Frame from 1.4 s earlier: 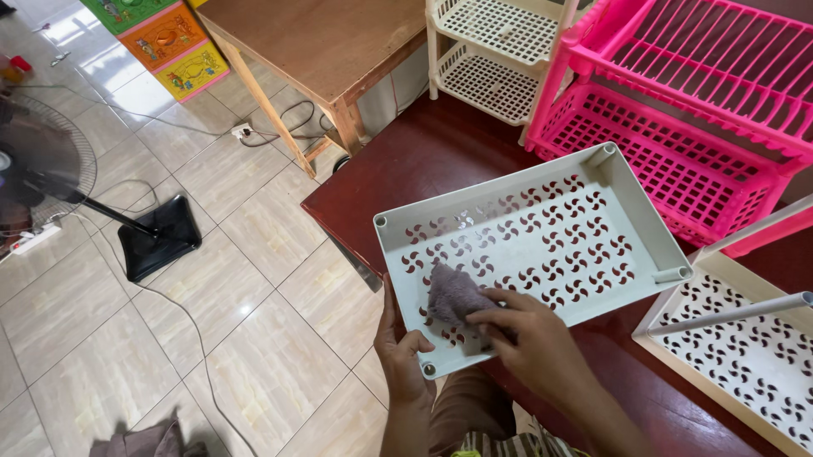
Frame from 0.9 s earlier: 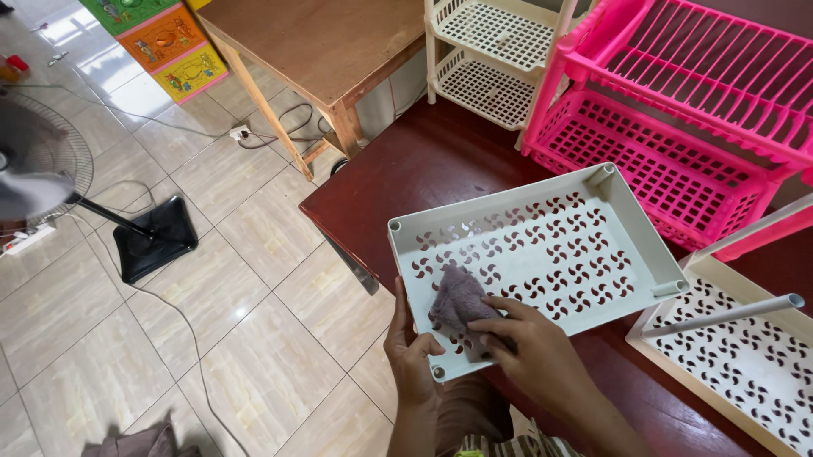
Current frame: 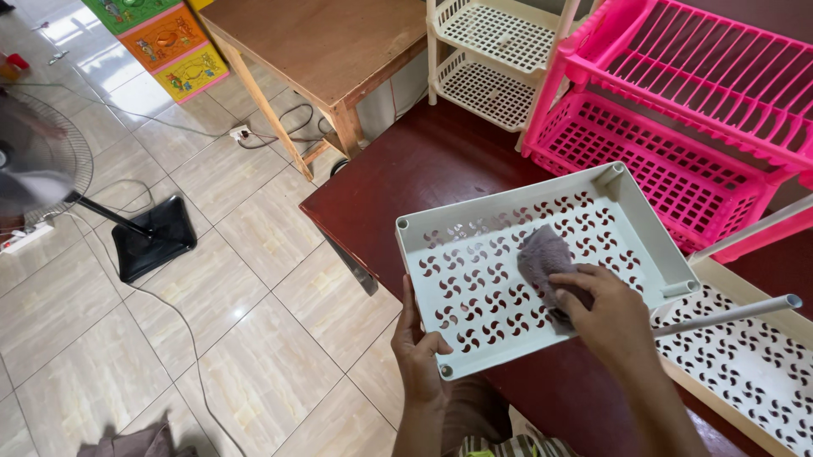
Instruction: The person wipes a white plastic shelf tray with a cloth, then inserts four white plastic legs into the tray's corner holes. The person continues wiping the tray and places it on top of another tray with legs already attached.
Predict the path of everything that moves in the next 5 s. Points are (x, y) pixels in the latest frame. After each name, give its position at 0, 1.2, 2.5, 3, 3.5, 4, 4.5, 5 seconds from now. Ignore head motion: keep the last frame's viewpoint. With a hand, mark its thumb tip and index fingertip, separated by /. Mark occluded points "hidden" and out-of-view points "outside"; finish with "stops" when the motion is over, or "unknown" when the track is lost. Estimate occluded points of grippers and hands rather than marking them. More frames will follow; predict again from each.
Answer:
white perforated plastic shelf tray: (541, 268) (557, 254) (563, 254) (578, 254) (568, 254) (554, 250) (555, 264) (562, 255)
gray-purple cloth: (547, 264) (514, 272) (527, 277) (472, 301) (496, 281) (532, 255) (584, 245) (573, 243)
left hand: (441, 344)/(410, 275) (441, 334)/(411, 264) stops
right hand: (557, 294)/(552, 278) (526, 312)/(517, 292) (555, 311)/(536, 291) (501, 346)/(480, 326) (513, 336)/(496, 303) (525, 305)/(523, 272) (572, 279)/(582, 253) (567, 283)/(576, 266)

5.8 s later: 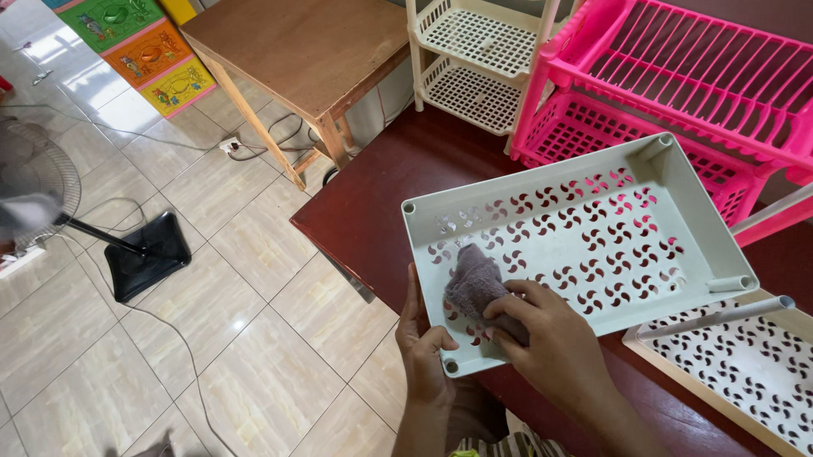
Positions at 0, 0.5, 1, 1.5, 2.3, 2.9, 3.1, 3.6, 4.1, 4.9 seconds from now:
white perforated plastic shelf tray: (570, 254) (567, 252) (566, 228) (582, 234) (576, 244) (583, 244) (581, 243) (585, 244) (602, 242) (681, 161)
gray-purple cloth: (479, 288) (516, 272) (600, 225) (587, 236) (550, 255) (557, 254) (599, 235) (589, 239) (602, 236) (673, 165)
left hand: (446, 342)/(413, 267) (443, 339)/(410, 264) (427, 311)/(396, 234) (438, 316)/(406, 237) (434, 324)/(404, 246) (447, 321)/(414, 243) (446, 325)/(413, 244) (445, 326)/(411, 245) (452, 317)/(421, 232) (455, 203)/(458, 111)
right hand: (499, 332)/(501, 310) (527, 315)/(530, 297) (612, 258)/(615, 235) (592, 272)/(599, 247) (573, 296)/(568, 274) (571, 292)/(569, 269) (585, 272)/(596, 240) (587, 276)/(589, 253) (597, 274)/(614, 261) (638, 207)/(676, 183)

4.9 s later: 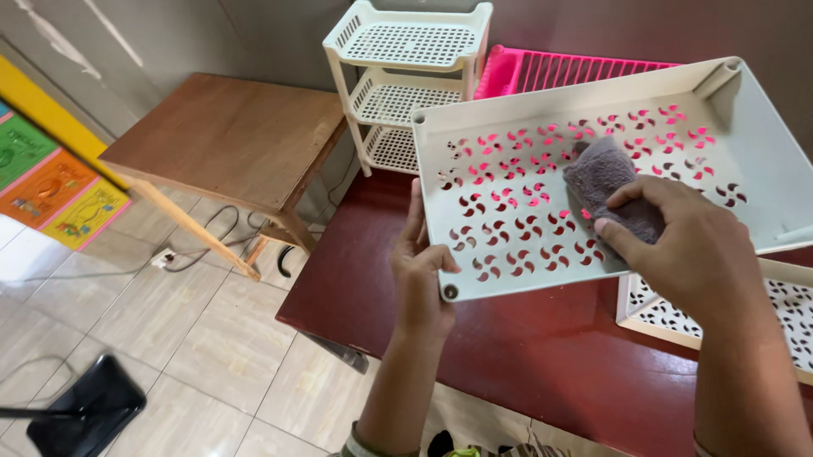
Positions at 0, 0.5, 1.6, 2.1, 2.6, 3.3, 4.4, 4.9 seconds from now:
white perforated plastic shelf tray: (616, 184) (806, 225) outside outside outside outside outside outside
gray-purple cloth: (610, 188) outside outside outside outside outside outside outside
left hand: (451, 264)/(423, 185) (604, 215)/(609, 142) (712, 226)/(694, 162) (731, 220)/(706, 150) (737, 211)/(721, 144) (736, 213)/(723, 152) (753, 210)/(737, 155) (731, 200)/(717, 144)
right hand: (598, 226)/(617, 200) outside outside outside outside outside outside outside

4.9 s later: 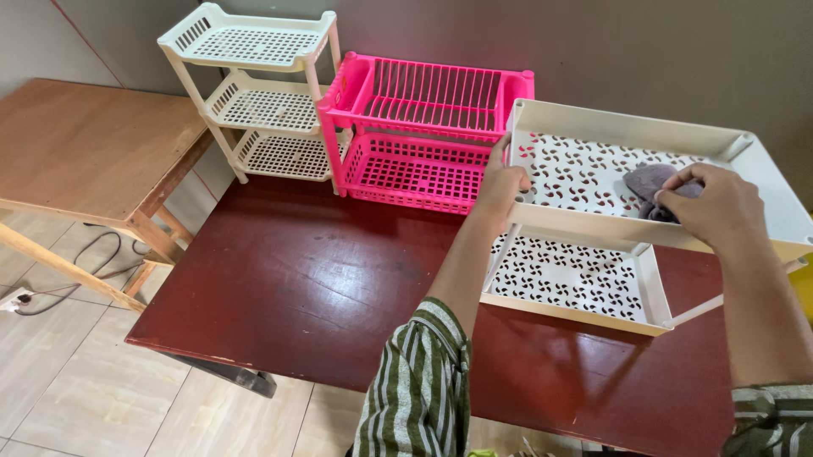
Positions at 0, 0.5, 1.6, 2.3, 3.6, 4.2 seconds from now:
white perforated plastic shelf tray: (645, 175) (658, 188) (659, 180) stops
gray-purple cloth: (659, 189) (668, 201) (669, 190) (672, 185) (688, 193) (698, 190)
right hand: (660, 200)/(670, 194) (667, 209)/(680, 202) (672, 198)/(684, 191) (668, 192)/(688, 170) (786, 186)/(812, 163) (672, 200)/(676, 173)

